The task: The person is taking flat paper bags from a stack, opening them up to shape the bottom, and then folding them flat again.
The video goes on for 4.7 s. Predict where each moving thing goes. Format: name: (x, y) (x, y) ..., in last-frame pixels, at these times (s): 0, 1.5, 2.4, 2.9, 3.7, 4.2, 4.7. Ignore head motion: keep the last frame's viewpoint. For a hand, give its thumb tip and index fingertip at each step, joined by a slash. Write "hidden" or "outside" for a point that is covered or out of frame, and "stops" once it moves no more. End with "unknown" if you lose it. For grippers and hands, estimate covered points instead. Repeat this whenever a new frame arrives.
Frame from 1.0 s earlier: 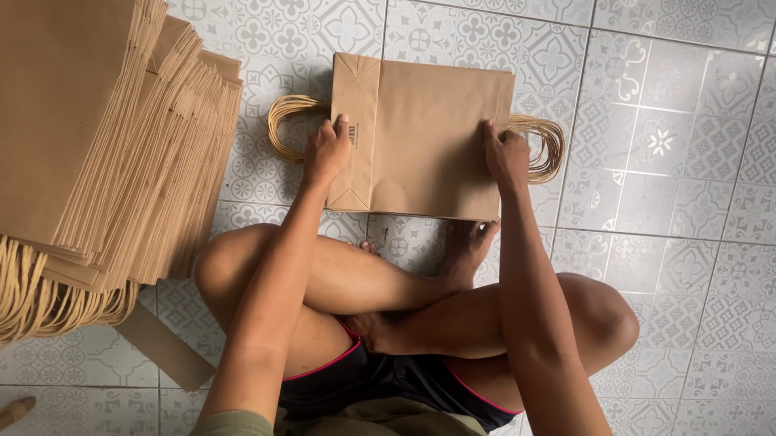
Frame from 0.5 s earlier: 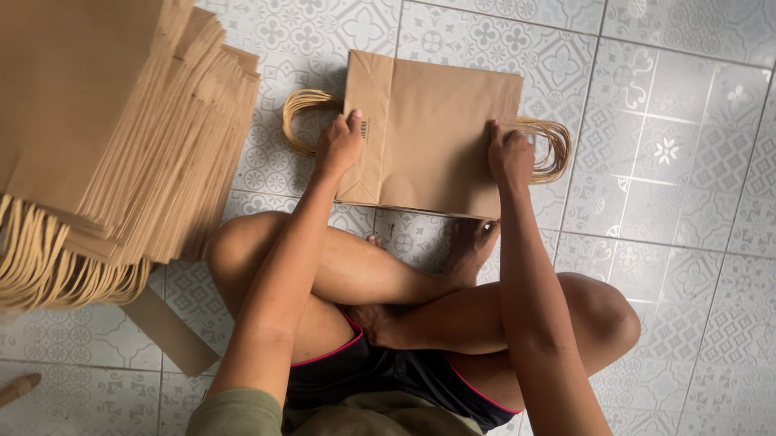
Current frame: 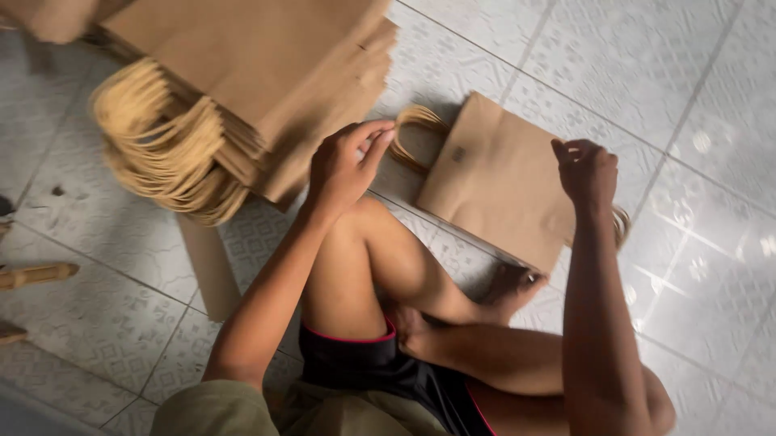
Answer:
brown paper bag with handles: (249, 42) (487, 37) (495, 194) (494, 206) (489, 211) stops
left hand: (389, 139)/(392, 131) (349, 208)/(343, 147) (442, 218)/(453, 186) (428, 215)/(425, 191) (444, 205)/(439, 198) (436, 204)/(432, 188) (433, 204)/(432, 181)
right hand: (554, 147)/(565, 152) (629, 104)/(647, 99) (579, 268)/(569, 246) (558, 260)/(594, 256) (534, 261)/(572, 253) (555, 258)/(581, 256) (552, 258)/(572, 246)

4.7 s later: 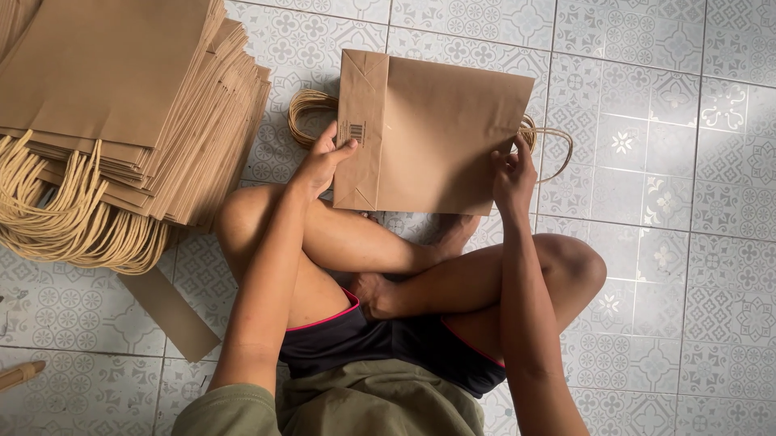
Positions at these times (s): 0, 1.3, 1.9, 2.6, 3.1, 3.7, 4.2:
brown paper bag with handles: (429, 134) (426, 152) (432, 151) (458, 130) (461, 130) (446, 150) (443, 129)
left hand: (357, 141)/(349, 118) (349, 125)/(337, 128) (372, 157)/(341, 122) (375, 176)/(357, 139) (378, 179)/(360, 138) (363, 141)/(365, 123) (355, 148)/(325, 103)
right hand: (496, 154)/(512, 134) (506, 160)/(512, 142) (505, 159)/(515, 147) (530, 156)/(537, 148) (533, 154)/(542, 145) (551, 149)/(533, 145) (572, 148)/(546, 127)

